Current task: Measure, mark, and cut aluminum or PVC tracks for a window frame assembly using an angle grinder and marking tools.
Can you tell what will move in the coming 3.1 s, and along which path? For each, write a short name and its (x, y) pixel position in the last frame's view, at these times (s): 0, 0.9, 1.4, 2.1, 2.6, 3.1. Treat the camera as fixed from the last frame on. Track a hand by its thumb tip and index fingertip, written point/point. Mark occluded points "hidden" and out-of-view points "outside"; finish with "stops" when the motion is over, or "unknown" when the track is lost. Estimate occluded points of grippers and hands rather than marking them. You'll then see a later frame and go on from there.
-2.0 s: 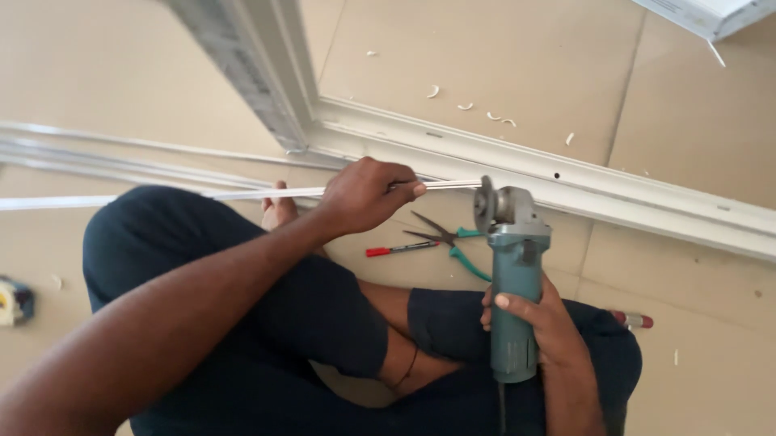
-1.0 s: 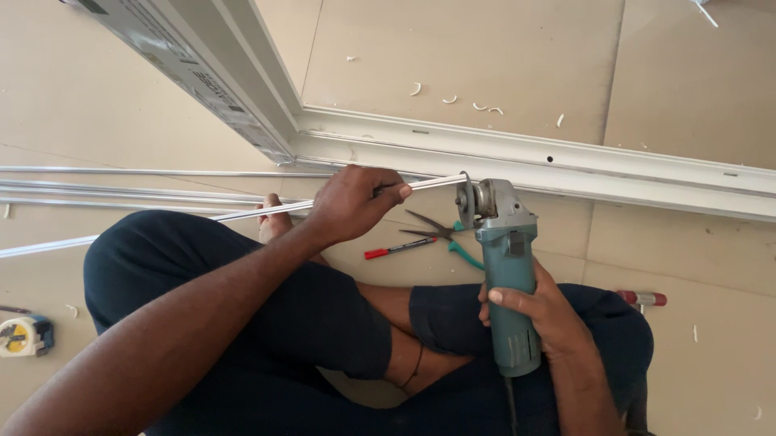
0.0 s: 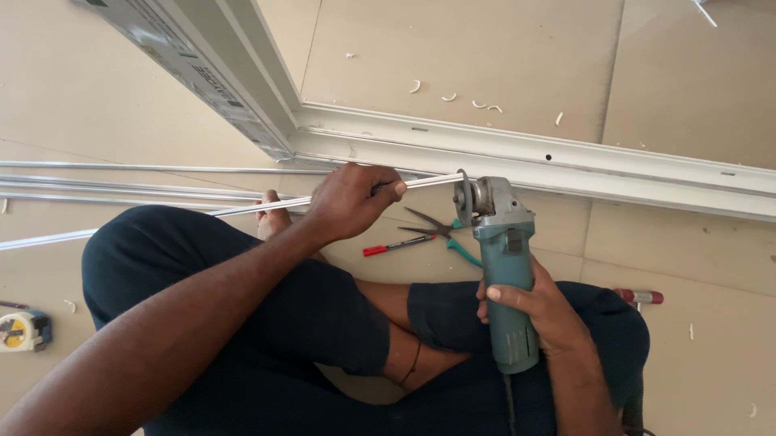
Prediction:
teal angle grinder: (506, 269) (506, 269) (507, 267) (508, 267) (517, 261) (531, 257)
long thin aluminum track strip: (233, 211) (232, 213) (227, 207) (228, 205) (239, 203) (251, 204)
right hand: (494, 290)/(491, 257) (492, 287)/(490, 256) (494, 289)/(494, 260) (493, 288)/(494, 262) (539, 253)/(499, 266) (572, 246)/(517, 257)

